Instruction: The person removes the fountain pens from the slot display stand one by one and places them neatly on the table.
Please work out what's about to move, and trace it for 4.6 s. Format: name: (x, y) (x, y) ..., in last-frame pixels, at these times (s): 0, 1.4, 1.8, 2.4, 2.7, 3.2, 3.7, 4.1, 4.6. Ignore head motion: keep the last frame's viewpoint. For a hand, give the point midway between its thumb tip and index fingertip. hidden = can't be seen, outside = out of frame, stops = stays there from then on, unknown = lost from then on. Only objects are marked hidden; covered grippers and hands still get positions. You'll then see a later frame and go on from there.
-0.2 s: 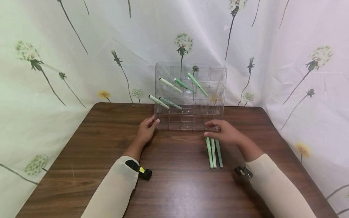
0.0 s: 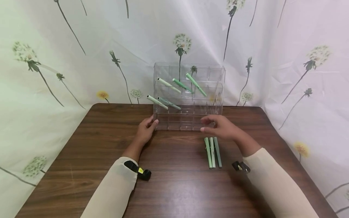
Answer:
blue-grey fountain pen: (169, 104) (169, 104) (169, 104) (169, 104) (169, 104) (169, 103) (170, 102) (172, 98) (172, 95)
right hand: (194, 125) (171, 101) (167, 99) (160, 101) (159, 101) (158, 102) (159, 101) (160, 97) (161, 94)

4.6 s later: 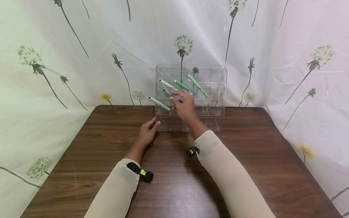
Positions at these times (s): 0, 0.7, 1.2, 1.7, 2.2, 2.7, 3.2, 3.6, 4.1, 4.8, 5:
blue-grey fountain pen: (173, 96) (177, 96) (182, 111) (188, 122) (195, 130) (202, 138) (204, 144) (205, 148) (205, 151) stops
right hand: (163, 96) (167, 96) (172, 100) (177, 108) (185, 117) (191, 125) (194, 132) (194, 137) (194, 139) stops

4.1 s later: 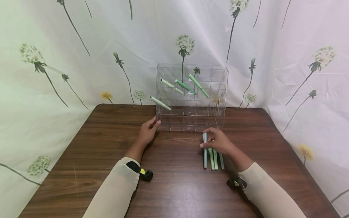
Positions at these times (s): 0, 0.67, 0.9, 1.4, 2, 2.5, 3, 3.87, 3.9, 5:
right hand: (195, 139) (195, 141) (195, 141) (195, 142) (195, 142) (195, 142) (195, 142) (195, 143) (195, 142) (193, 132)

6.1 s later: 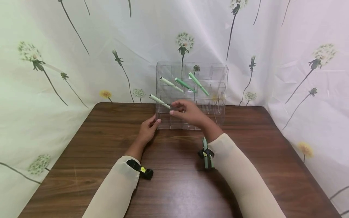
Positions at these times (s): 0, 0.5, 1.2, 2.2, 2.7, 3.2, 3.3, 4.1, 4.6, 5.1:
pale mint fountain pen: (160, 101) (160, 101) (160, 102) (160, 100) (163, 96) (165, 94) (166, 95) (167, 110) (176, 123) (184, 130)
right hand: (164, 109) (156, 101) (152, 101) (151, 101) (151, 95) (153, 92) (154, 93) (159, 108) (167, 110) (177, 117)

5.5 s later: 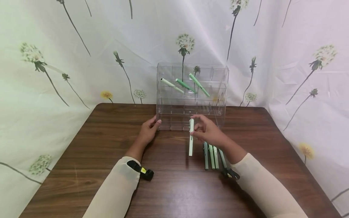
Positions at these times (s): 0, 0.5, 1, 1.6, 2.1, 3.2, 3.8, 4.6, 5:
pale mint fountain pen: (191, 137) (196, 145) (200, 147) (200, 151) (200, 152) stops
right hand: (183, 125) (187, 134) (192, 136) (193, 140) (192, 141) (192, 142) (192, 143) (192, 143) (194, 135)

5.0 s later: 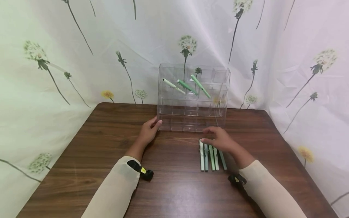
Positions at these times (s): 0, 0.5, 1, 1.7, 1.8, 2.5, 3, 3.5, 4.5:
bright green fountain pen: (201, 86) (201, 86) (201, 86) (201, 86) (201, 86) (201, 86) (200, 85) (200, 85) (203, 77)
right hand: (194, 136) (197, 130) (196, 118) (195, 88) (195, 85) (193, 82) (192, 84) (190, 85) (193, 78)

